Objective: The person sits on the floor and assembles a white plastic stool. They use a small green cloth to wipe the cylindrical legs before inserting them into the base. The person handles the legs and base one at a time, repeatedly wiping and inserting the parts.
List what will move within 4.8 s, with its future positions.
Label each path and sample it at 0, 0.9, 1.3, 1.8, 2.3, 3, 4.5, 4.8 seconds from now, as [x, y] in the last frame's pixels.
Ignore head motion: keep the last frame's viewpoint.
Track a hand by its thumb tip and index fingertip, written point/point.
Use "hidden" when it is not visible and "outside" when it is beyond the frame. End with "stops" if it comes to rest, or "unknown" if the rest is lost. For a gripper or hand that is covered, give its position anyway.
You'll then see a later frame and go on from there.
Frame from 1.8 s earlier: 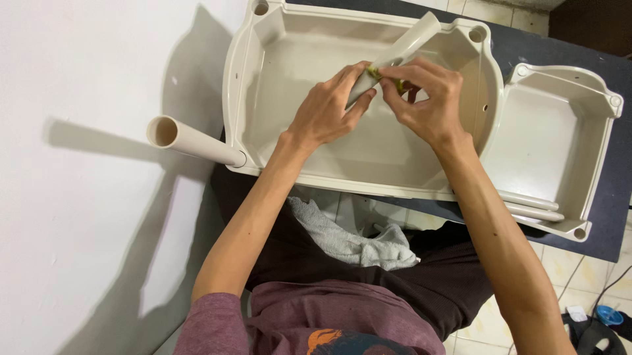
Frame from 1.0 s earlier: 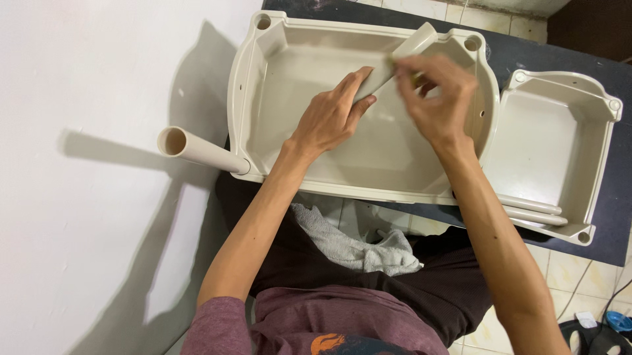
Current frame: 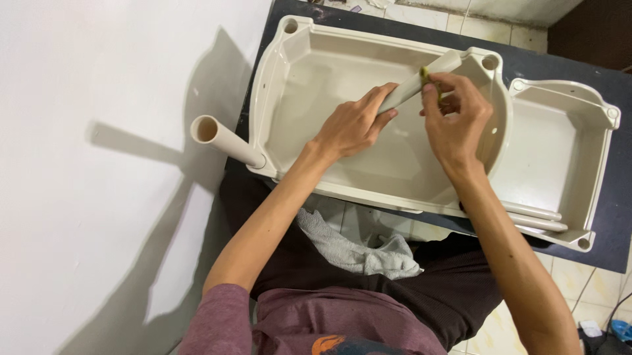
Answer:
white plastic tube leg: [403, 94] [416, 97] [412, 97] [414, 96] [419, 96] [409, 91] [415, 93] [420, 93]
small green cloth: [430, 81] [466, 66] [440, 86] [423, 104] [436, 91] [419, 98] [430, 87] [460, 74]
left hand: [394, 113]/[391, 85] [403, 120]/[403, 98] [403, 121]/[404, 95] [403, 118]/[403, 90] [409, 118]/[412, 88] [396, 119]/[402, 81] [413, 114]/[413, 85] [414, 109]/[415, 85]
right hand: [427, 85]/[430, 76] [463, 71]/[466, 60] [441, 87]/[436, 75] [424, 107]/[422, 98] [439, 94]/[435, 87] [419, 100]/[420, 92] [434, 89]/[432, 81] [455, 78]/[455, 67]

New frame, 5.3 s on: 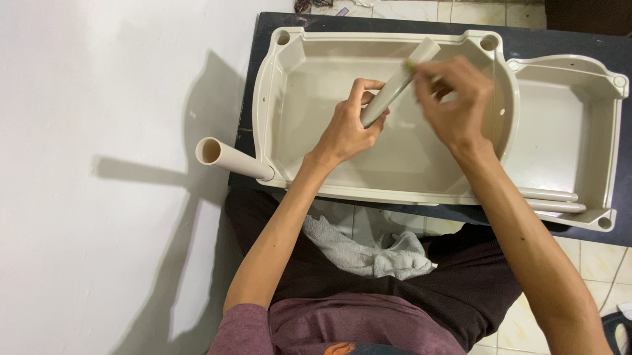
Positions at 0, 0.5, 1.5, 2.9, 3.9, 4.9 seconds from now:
small green cloth: [415, 69] [403, 90] [397, 97] [426, 71] [405, 83] [396, 98]
right hand: [416, 72]/[413, 64] [405, 91]/[401, 83] [402, 97]/[399, 91] [426, 73]/[424, 64] [412, 85]/[409, 77] [403, 100]/[400, 93]

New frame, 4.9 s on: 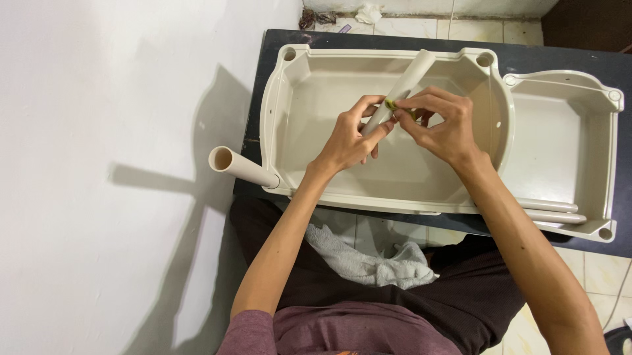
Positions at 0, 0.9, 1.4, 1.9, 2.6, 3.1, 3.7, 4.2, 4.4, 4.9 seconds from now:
small green cloth: [397, 106] [395, 100] [396, 105] [404, 94] [427, 66] [411, 87] [414, 89] [425, 78] [437, 67] [439, 99]
left hand: [393, 123]/[389, 100] [388, 121]/[388, 101] [383, 115]/[389, 86] [389, 136]/[387, 101] [387, 121]/[387, 91] [379, 113]/[392, 91] [378, 111]/[391, 93] [381, 115]/[389, 96] [377, 113]/[377, 93] [394, 117]/[392, 91]
right hand: [403, 109]/[401, 101] [404, 107]/[402, 97] [405, 108]/[400, 100] [407, 100]/[405, 93] [427, 74]/[430, 65] [412, 92]/[412, 86] [418, 90]/[417, 83] [426, 78]/[430, 70] [440, 76]/[441, 69] [412, 89]/[413, 97]

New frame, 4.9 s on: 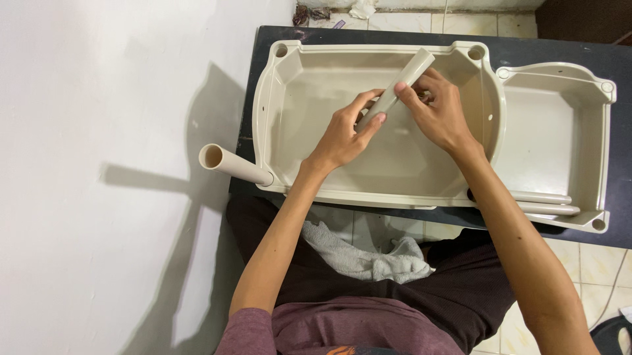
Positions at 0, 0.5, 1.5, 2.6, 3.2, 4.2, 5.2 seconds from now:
white plastic tube leg: [391, 96] [430, 91] [456, 116] [402, 77] [312, 150] [320, 144] [323, 143]
small green cloth: [425, 97] [404, 142] stops
white plastic tiered tray base: [377, 126] [375, 132] [354, 119] [387, 63] [390, 83] [394, 87] [399, 86]
left hand: [385, 116]/[383, 90] [370, 218]/[366, 198] [298, 165]/[311, 156] [325, 96]/[317, 79] [318, 93]/[318, 74] [332, 97]/[324, 71] [326, 93]/[326, 73]
right hand: [403, 87]/[404, 95] [445, 69]/[449, 72] [468, 94]/[478, 100] [412, 67]/[406, 51] [315, 154]/[307, 133] [290, 126]/[310, 150] [295, 145]/[317, 154]

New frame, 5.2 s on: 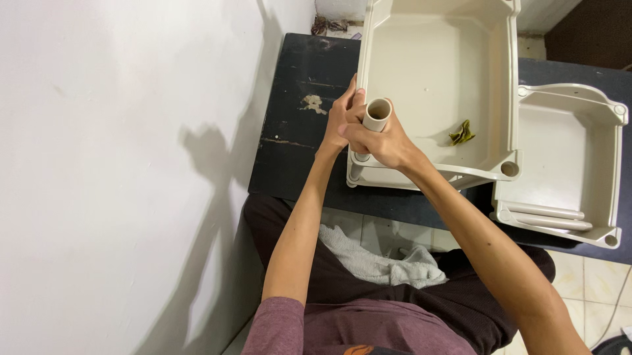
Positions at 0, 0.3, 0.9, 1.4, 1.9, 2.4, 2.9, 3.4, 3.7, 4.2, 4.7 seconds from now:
right hand: [342, 129]/[363, 139] [343, 109]/[351, 131] [349, 111]/[354, 135] [344, 131]/[354, 137] [348, 108]/[355, 136] [341, 127]/[358, 137] [345, 112]/[355, 128] [343, 108]/[349, 131] [341, 118]/[361, 132] [350, 99]/[350, 128] [346, 122]/[359, 133]

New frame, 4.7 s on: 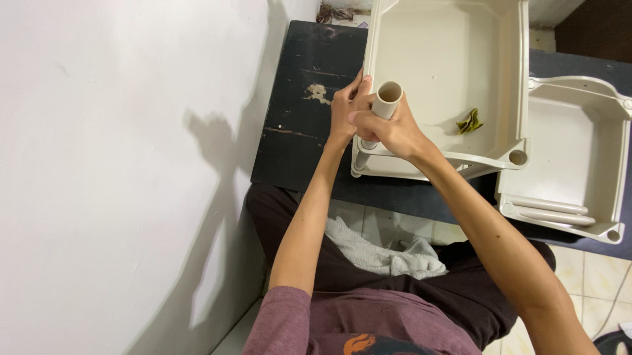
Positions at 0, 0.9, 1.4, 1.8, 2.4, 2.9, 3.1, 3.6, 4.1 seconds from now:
white plastic tube leg: [379, 116] [374, 112] [374, 112] [372, 115] [369, 115] [369, 115] [361, 105] [318, 27] [299, 6]
white plastic tiered tray base: [446, 76] [440, 73] [439, 73] [441, 74] [442, 78] [456, 74] [446, 74] [439, 60] [418, 64]
left hand: [368, 79]/[368, 69] [364, 116]/[366, 98] [362, 109]/[365, 106] [360, 112]/[359, 97] [370, 161]/[369, 167] [475, 159]/[469, 150] [458, 159]/[453, 149] [380, 125]/[379, 111] [359, 120]/[334, 83]
right hand: [352, 116]/[365, 128] [354, 105]/[365, 118] [349, 96]/[367, 116] [356, 111]/[380, 118] [472, 56]/[409, 76] [515, 100]/[521, 92] [482, 126]/[502, 107] [433, 134]/[441, 131] [474, 84]/[471, 88]

